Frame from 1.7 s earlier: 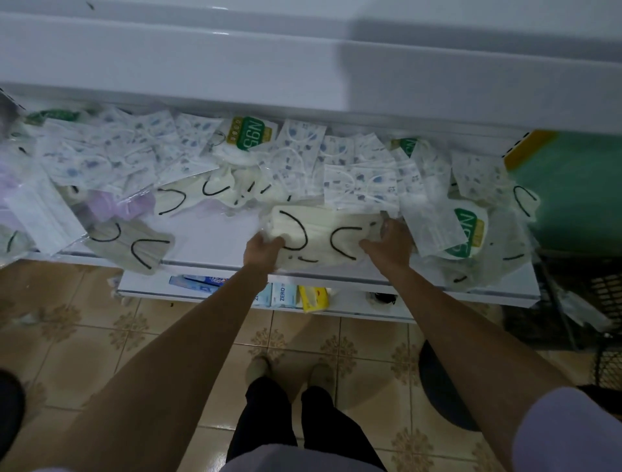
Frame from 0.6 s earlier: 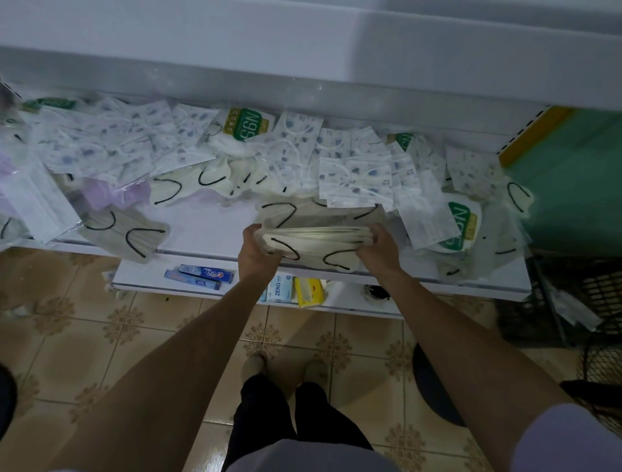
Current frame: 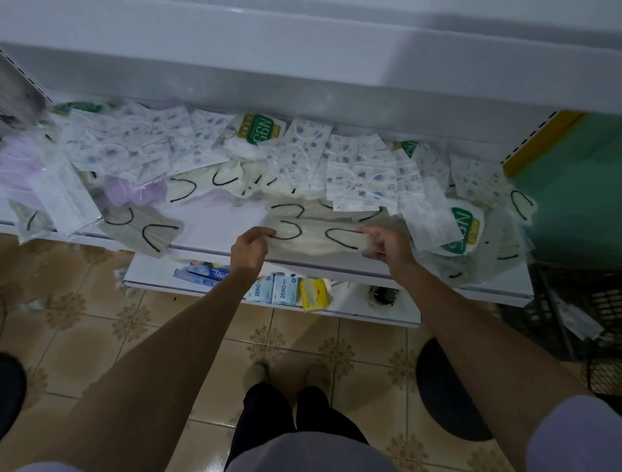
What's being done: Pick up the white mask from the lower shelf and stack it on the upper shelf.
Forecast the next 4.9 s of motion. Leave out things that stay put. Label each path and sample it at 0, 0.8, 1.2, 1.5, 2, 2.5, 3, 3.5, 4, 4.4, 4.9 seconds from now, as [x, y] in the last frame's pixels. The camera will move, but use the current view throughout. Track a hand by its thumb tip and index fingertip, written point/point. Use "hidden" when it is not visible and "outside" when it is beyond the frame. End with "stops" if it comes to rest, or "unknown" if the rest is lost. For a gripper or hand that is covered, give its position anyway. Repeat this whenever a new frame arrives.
cream masks with black ear loops: [317, 237] [151, 236] outside outside outside outside outside outside outside outside outside
left hand: [258, 245]/[275, 236] [85, 218]/outside outside outside outside outside outside outside outside outside outside
right hand: [368, 245]/[356, 234] [195, 211]/[198, 143] outside outside unknown

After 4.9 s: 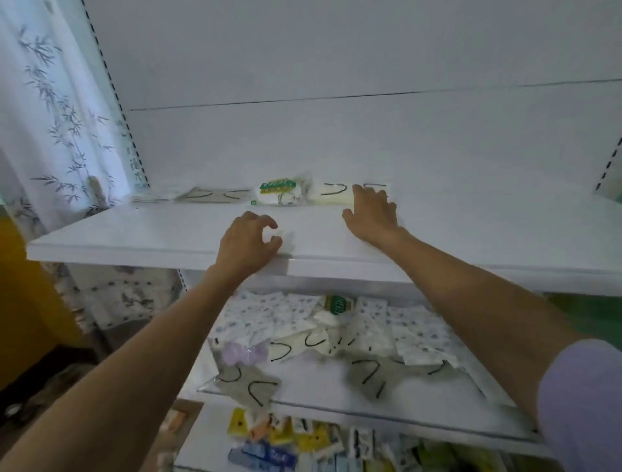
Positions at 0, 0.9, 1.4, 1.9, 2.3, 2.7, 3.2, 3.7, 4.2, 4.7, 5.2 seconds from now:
white masks with blue pattern: [483, 375] [483, 375] [483, 375] [484, 371] [479, 359] [456, 388] [432, 359] [427, 351] [438, 349] [452, 361] [448, 359]
left hand: [277, 234]/[274, 222] [431, 412]/[421, 392] [470, 409]/[466, 401] [493, 392]/[487, 383] [479, 355]/[476, 350] [461, 363]/[454, 364] [399, 350]/[383, 339] [401, 343]/[388, 348] [422, 345]/[407, 346] [446, 351]/[443, 355] [448, 367]/[453, 365]
right hand: [347, 209]/[357, 189] [535, 410]/[532, 380] [528, 407]/[530, 390] [515, 379]/[506, 375] [506, 383]/[490, 355] [484, 377]/[480, 368] [466, 351]/[464, 345] [469, 353]/[470, 354] [465, 343]/[485, 338] [476, 357]/[480, 352] [477, 372]/[472, 360]

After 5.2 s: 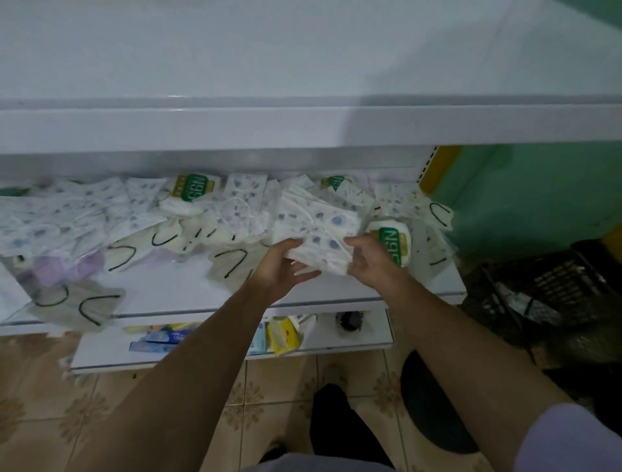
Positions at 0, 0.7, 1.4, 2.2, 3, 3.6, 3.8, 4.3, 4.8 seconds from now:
white masks with blue pattern: [317, 230] [224, 222] outside hidden hidden outside outside outside outside
left hand: [304, 244]/[312, 240] [190, 259]/[188, 255] outside unknown
right hand: [339, 242]/[337, 230] [268, 203]/[268, 195] outside unknown

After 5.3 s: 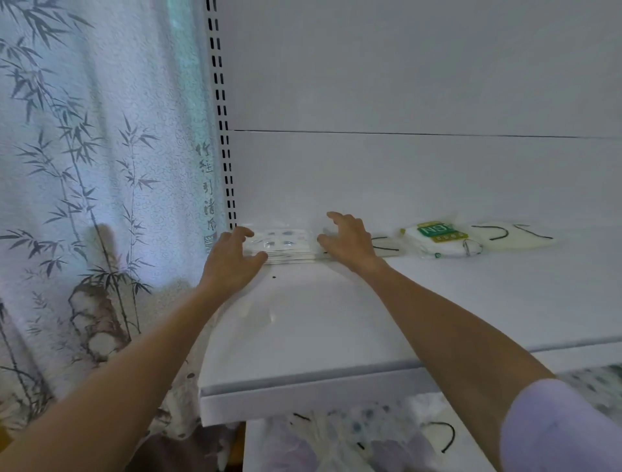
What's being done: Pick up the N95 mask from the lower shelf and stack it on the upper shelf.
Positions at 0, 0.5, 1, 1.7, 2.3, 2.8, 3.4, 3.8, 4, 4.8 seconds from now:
left hand: [263, 252]/[252, 233] [495, 296]/[481, 273] outside outside outside outside outside outside outside outside
right hand: [320, 235]/[329, 211] [607, 279]/[609, 250] outside outside outside outside outside outside outside outside

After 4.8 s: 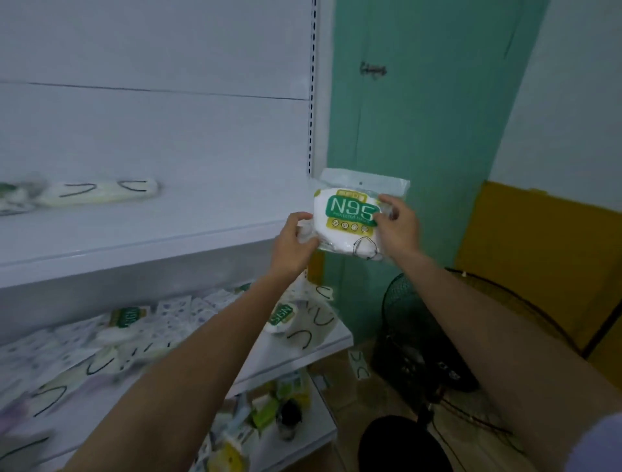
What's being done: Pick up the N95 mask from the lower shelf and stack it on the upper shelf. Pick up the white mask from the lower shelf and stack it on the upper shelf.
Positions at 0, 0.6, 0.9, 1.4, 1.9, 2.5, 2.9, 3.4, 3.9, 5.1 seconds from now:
N95 mask packet: [352, 217] outside outside outside outside outside stops
left hand: [320, 236]/[313, 217] outside unknown
right hand: [380, 214]/[379, 195] outside outside outside outside outside/[4, 156] outside outside outside outside

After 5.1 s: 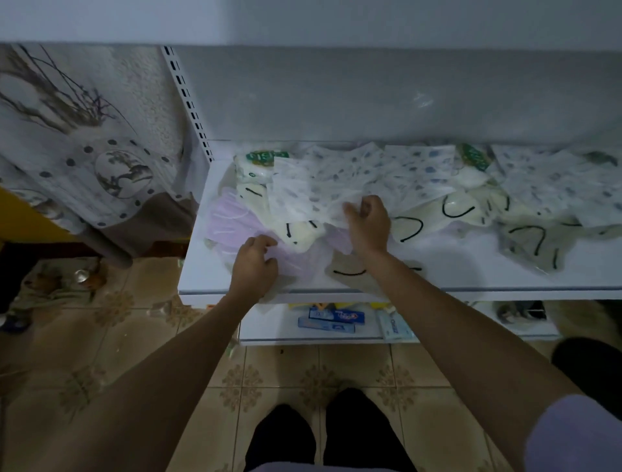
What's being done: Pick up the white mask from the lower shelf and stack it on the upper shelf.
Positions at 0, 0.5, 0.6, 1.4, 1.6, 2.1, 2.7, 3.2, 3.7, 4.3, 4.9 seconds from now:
white masks with blue pattern: [316, 195] [331, 192] [326, 195] [280, 235] [282, 238] [297, 246] [316, 246] [317, 232] [344, 250] hidden hidden
left hand: [267, 258]/[270, 244] [300, 206]/[278, 192] [300, 203]/[275, 192] [257, 230]/[238, 236] [251, 239]/[242, 246] [270, 261]/[266, 251] [289, 262]/[271, 239] [272, 242]/[272, 242] [264, 250]/[264, 209] unknown
right hand: [347, 204]/[356, 212] [369, 189]/[378, 176] [357, 190]/[368, 177] [323, 211]/[324, 200] [318, 216]/[323, 208] [326, 247]/[325, 233] [350, 251]/[352, 231] [354, 235]/[350, 226] [407, 272]/[416, 242] unknown

